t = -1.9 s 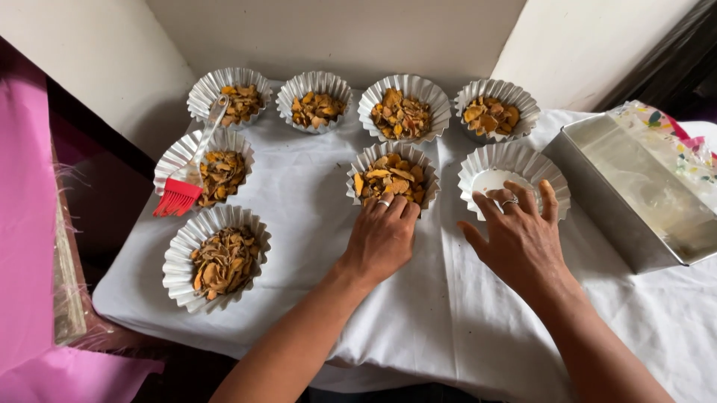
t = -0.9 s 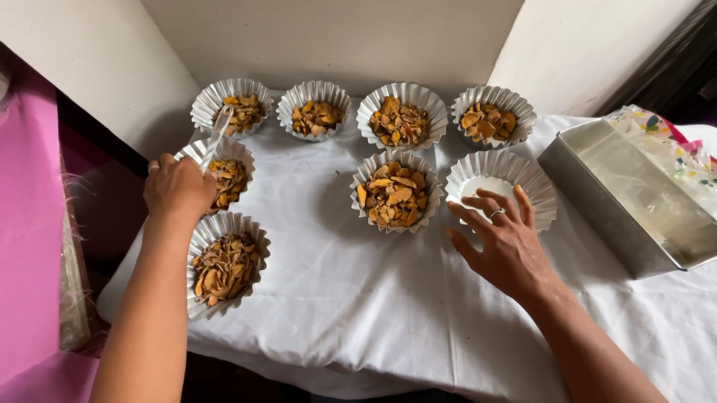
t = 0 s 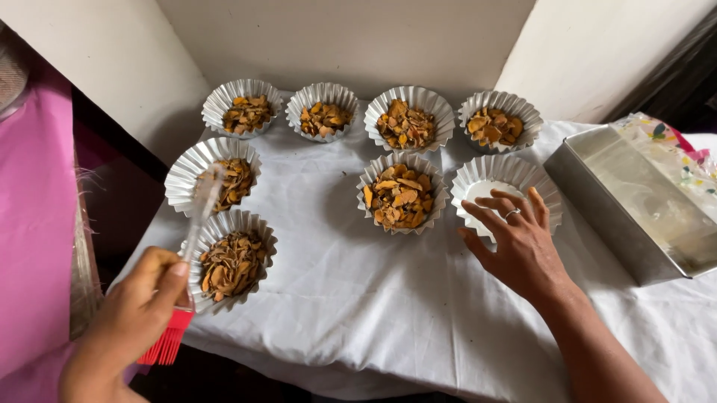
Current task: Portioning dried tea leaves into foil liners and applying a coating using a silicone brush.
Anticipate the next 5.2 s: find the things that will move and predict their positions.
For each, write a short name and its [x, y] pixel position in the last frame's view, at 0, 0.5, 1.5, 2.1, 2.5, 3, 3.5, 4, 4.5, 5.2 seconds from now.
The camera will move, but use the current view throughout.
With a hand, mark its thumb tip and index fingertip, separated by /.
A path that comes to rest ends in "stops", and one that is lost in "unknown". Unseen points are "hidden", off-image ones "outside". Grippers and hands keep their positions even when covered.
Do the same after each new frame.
red silicone brush with clear handle: [186, 264] [189, 274] [320, 179] [303, 132] [307, 135] [312, 133] [307, 161] [337, 142] [330, 139] [307, 136]
orange oval dried slice: hidden hidden hidden hidden hidden hidden [426, 178] [487, 188] [503, 219] [503, 219]
left hand: [183, 269]/[184, 280] [183, 281]/[189, 294] [315, 179]/[320, 192] [359, 138]/[330, 125] [355, 135]/[337, 125] [359, 138]/[342, 125] [373, 153]/[360, 148] [380, 147]/[370, 139] [372, 144]/[361, 136] [360, 141]/[351, 133]
right hand: [464, 234]/[463, 206] [464, 235]/[463, 207] [463, 241]/[460, 213] [448, 238]/[449, 206] [407, 230]/[413, 222] [405, 201]/[409, 186] [437, 190]/[436, 196] [483, 196]/[493, 199] [415, 185]/[418, 181] [484, 200]/[497, 203]

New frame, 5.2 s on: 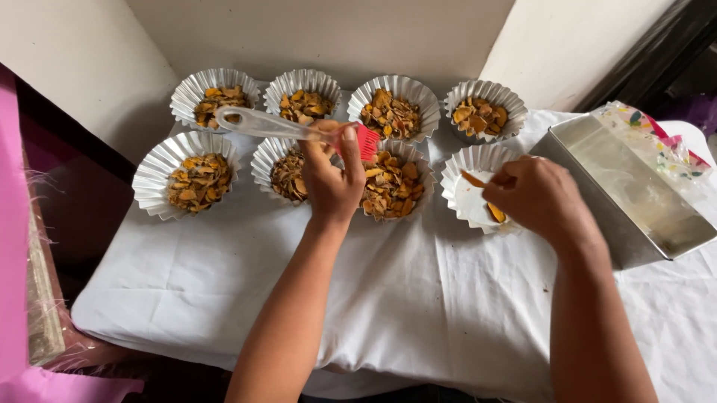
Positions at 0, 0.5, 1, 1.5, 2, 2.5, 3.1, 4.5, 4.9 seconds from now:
narrow brown dried slice: [473, 179] [482, 205] stops
right hand: [480, 193]/[492, 196] [605, 226]/[615, 238] unknown

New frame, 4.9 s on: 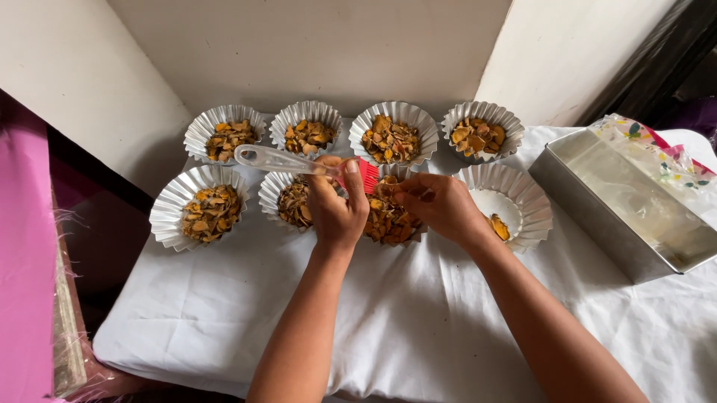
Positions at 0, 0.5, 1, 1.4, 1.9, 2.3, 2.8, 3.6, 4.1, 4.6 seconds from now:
red silicone brush with clear handle: [307, 167] [303, 171] [303, 176] [325, 172] [329, 169] [330, 166] [315, 161] [313, 167] [315, 164] [307, 180]
left hand: [353, 164]/[339, 160] [348, 167]/[340, 162] [359, 166]/[346, 164] [369, 167]/[356, 163] [370, 168]/[358, 165] [371, 169]/[358, 166] [360, 161]/[346, 161] [361, 166]/[348, 165] [365, 160]/[354, 155] [349, 171]/[333, 169]
right hand: [398, 202]/[399, 191] [401, 194]/[396, 183] [473, 202]/[471, 190] [425, 214]/[429, 206] [409, 216]/[416, 206] [414, 201]/[419, 188] [456, 189]/[465, 179] [413, 196]/[415, 193] [482, 197]/[485, 202] [388, 185]/[385, 187]

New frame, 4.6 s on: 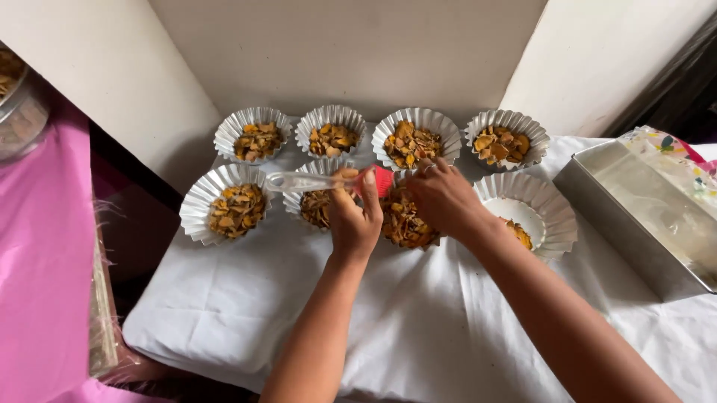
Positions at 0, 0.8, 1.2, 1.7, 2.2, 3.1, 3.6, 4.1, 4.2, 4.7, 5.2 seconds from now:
red silicone brush with clear handle: [329, 182] [374, 196] [344, 175] [343, 175] [335, 199] [340, 194] [348, 191] [353, 193] [330, 188] [336, 182] [339, 181]
round dark brown dried slice: hidden [443, 222] [505, 192] [531, 217] stops
left hand: [372, 176]/[355, 173] [414, 199]/[400, 194] [387, 177]/[370, 171] [386, 178]/[369, 171] [388, 188]/[375, 181] [389, 183]/[375, 182] [393, 182]/[380, 179] [399, 185]/[387, 183] [381, 180]/[369, 179] [390, 177]/[373, 173] [391, 176]/[372, 173]
right hand: [408, 191]/[405, 193] [444, 208]/[444, 204] [497, 205]/[503, 200] [431, 228]/[438, 223] [436, 212]/[439, 203] [480, 208]/[482, 195] [424, 207]/[429, 206] [442, 205]/[437, 212] [449, 202]/[444, 209] [474, 254]/[485, 240] [451, 221]/[452, 215]

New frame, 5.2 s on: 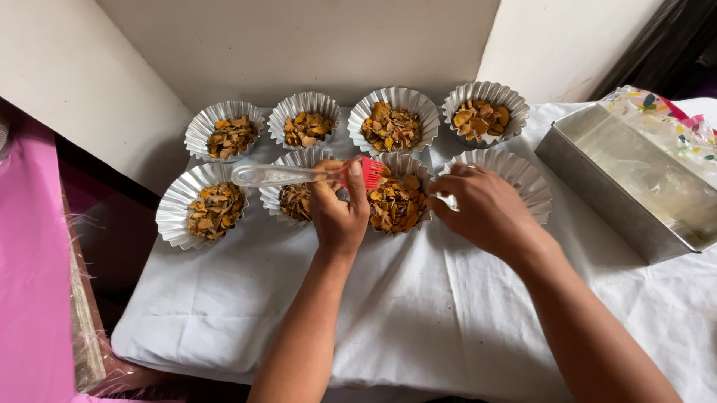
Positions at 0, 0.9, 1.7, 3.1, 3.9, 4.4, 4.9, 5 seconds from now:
red silicone brush with clear handle: [308, 175] [294, 203] [303, 173] [308, 178] [291, 166] [303, 168] stops
left hand: [361, 164]/[342, 163] [360, 184]/[337, 184] [357, 163]/[338, 162] [360, 173]/[348, 167] [340, 161]/[324, 164] [356, 165]/[343, 164] [353, 162]/[334, 160] [352, 162]/[334, 159]
right hand: [430, 205]/[432, 198] [426, 180]/[423, 188] [450, 196]/[453, 185] [476, 197]/[486, 191] [399, 184]/[399, 182] [481, 175]/[485, 184] [381, 212]/[387, 214] [379, 212]/[387, 217]

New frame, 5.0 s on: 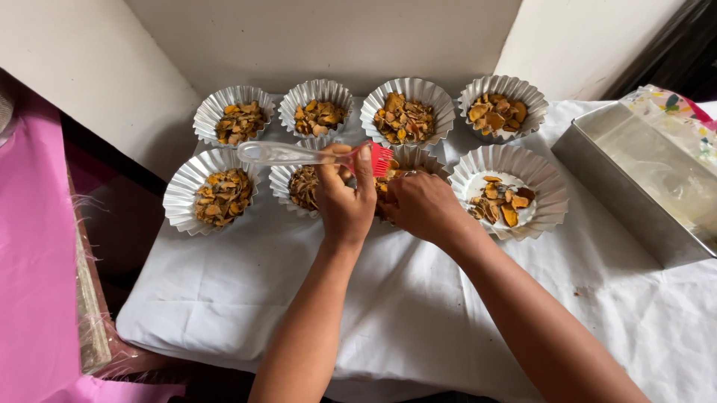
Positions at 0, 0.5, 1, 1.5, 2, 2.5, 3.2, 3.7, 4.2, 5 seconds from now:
red silicone brush with clear handle: [315, 157] [307, 180] [317, 164] [299, 163] [297, 164] [364, 175] [317, 157] [322, 158] [337, 160] [322, 159]
left hand: [368, 153]/[349, 150] [374, 168]/[356, 166] [372, 159]/[358, 157] [355, 152]/[335, 151] [355, 152]/[337, 151] [418, 175]/[398, 170] [368, 153]/[348, 149] [370, 153]/[350, 149] [383, 160]/[363, 157] [377, 160]/[361, 156]
right hand: [390, 206]/[398, 211] [429, 174]/[427, 174] [508, 181]/[510, 186] [378, 203]/[382, 196] [412, 188]/[411, 189] [446, 191]/[441, 194] [426, 187]/[426, 182] [398, 187]/[402, 183] [421, 169]/[422, 166] [522, 176]/[523, 185]

